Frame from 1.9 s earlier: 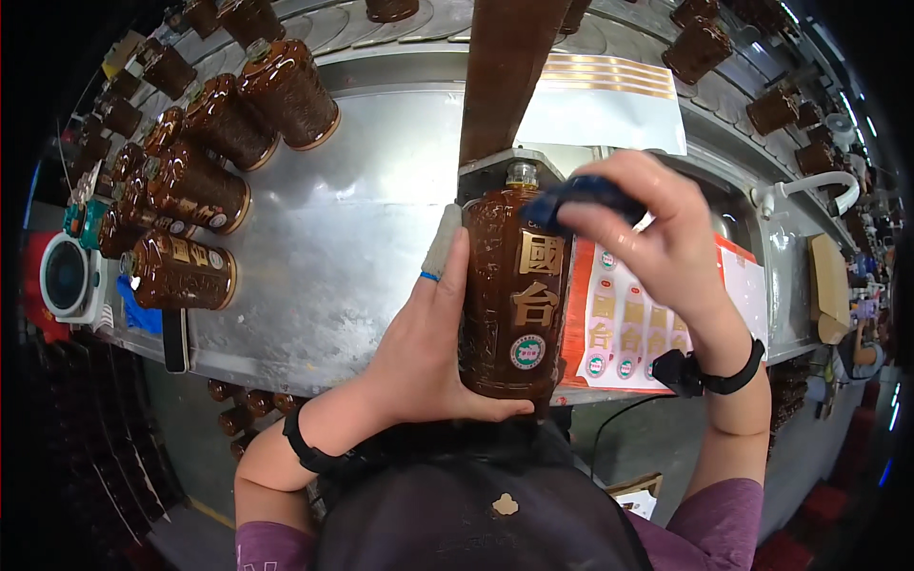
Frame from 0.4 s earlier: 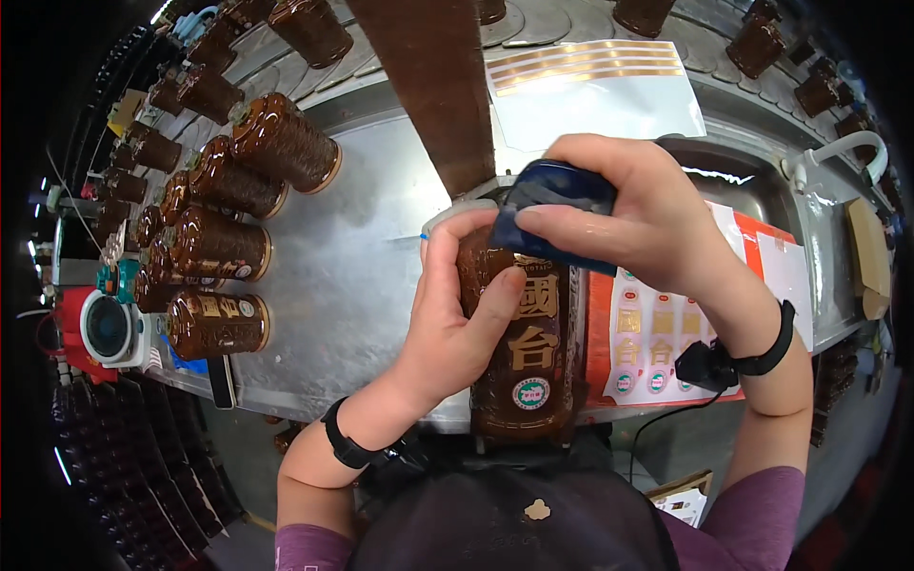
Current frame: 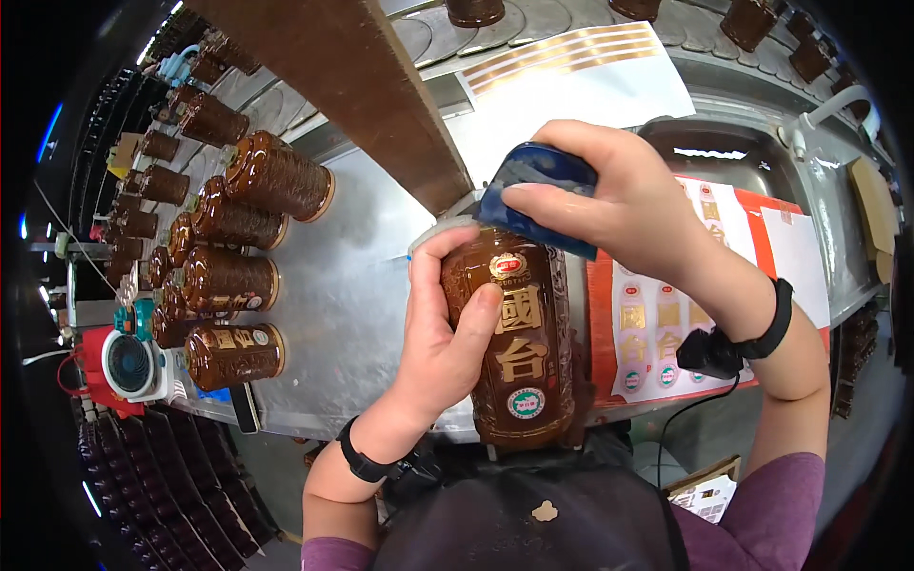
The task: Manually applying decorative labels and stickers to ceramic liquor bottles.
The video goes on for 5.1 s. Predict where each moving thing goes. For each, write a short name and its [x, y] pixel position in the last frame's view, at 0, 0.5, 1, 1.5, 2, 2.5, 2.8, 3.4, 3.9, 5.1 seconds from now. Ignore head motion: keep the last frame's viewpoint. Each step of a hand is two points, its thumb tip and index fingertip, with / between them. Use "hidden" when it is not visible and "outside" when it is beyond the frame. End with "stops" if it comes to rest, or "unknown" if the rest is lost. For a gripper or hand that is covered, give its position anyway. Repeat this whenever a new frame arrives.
dark blue plastic scraper: [540, 193] [555, 232] [540, 242] [576, 239] [624, 420] [548, 399] [569, 331] [528, 437] [527, 400] [565, 433]
left hand: [495, 289]/[473, 235] [486, 286]/[463, 230] [534, 335]/[461, 222] [531, 433]/[425, 268] [548, 414]/[548, 320] [530, 426]/[445, 296] [533, 423]/[444, 290] [535, 426]/[447, 289] [545, 420]/[463, 298] [531, 402]/[488, 351]
right hand: [520, 206]/[532, 188] [541, 254]/[538, 222] [532, 272]/[522, 236] [577, 264]/[570, 245] [622, 419]/[617, 408] [575, 402]/[558, 400] [579, 340]/[568, 323] [555, 443]/[535, 426] [568, 416]/[530, 401] [599, 441]/[553, 434]

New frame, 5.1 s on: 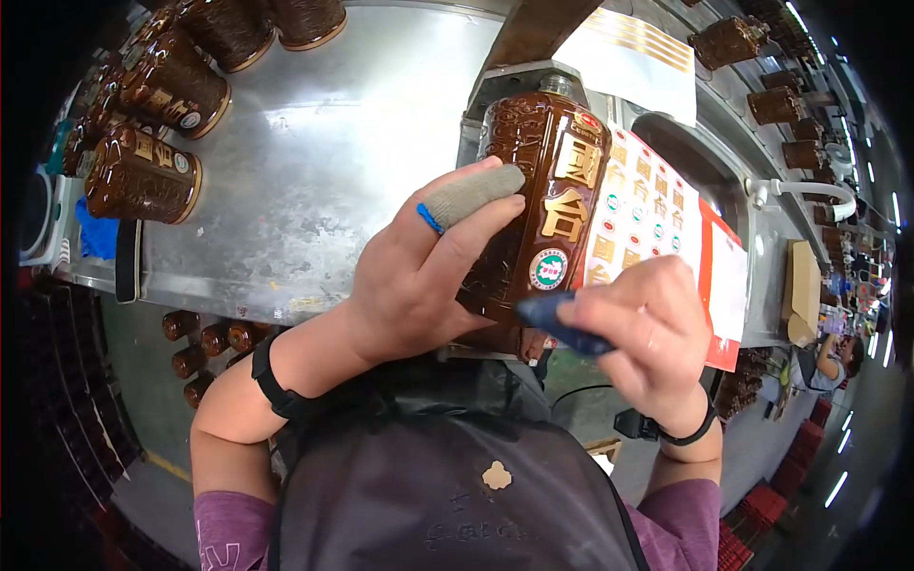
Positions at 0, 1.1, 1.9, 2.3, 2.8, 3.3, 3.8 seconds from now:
dark blue plastic scraper: [564, 323] [609, 244] [599, 272] [654, 168] [691, 103] [679, 111] [678, 111]
left hand: [516, 289]/[523, 199] [517, 290]/[522, 199] [517, 294]/[525, 200] [492, 300]/[546, 273] [498, 318]/[557, 290] [503, 312]/[559, 288] [495, 312]/[566, 282]
right hand: [589, 343]/[565, 314] [614, 266]/[615, 226] [589, 289]/[586, 262] [649, 164]/[652, 140] [685, 67]/[689, 86] [675, 79]/[679, 88] [678, 77]/[680, 84]

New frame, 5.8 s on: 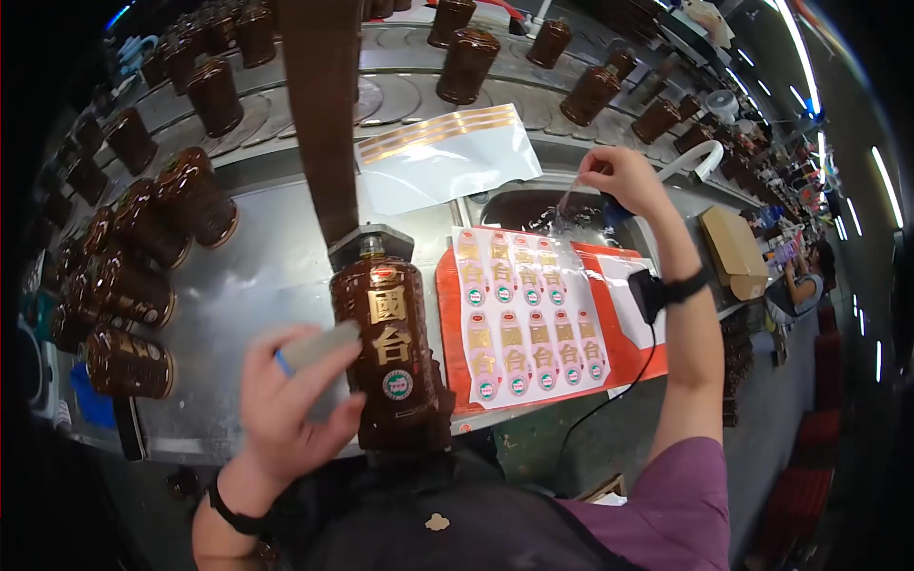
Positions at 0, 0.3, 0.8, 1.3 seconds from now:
dark blue plastic scraper: [617, 208] [627, 296] [520, 382] [560, 432]
thin gold decal strip: [568, 197] [493, 309] [484, 268] [459, 406]
left hand: [366, 395]/[357, 346] [483, 324]/[485, 260] [456, 326]/[446, 306] [418, 418]/[421, 404]
right hand: [590, 182]/[592, 180] [563, 279]/[559, 259] [468, 357]/[463, 315] [501, 415]/[508, 410]

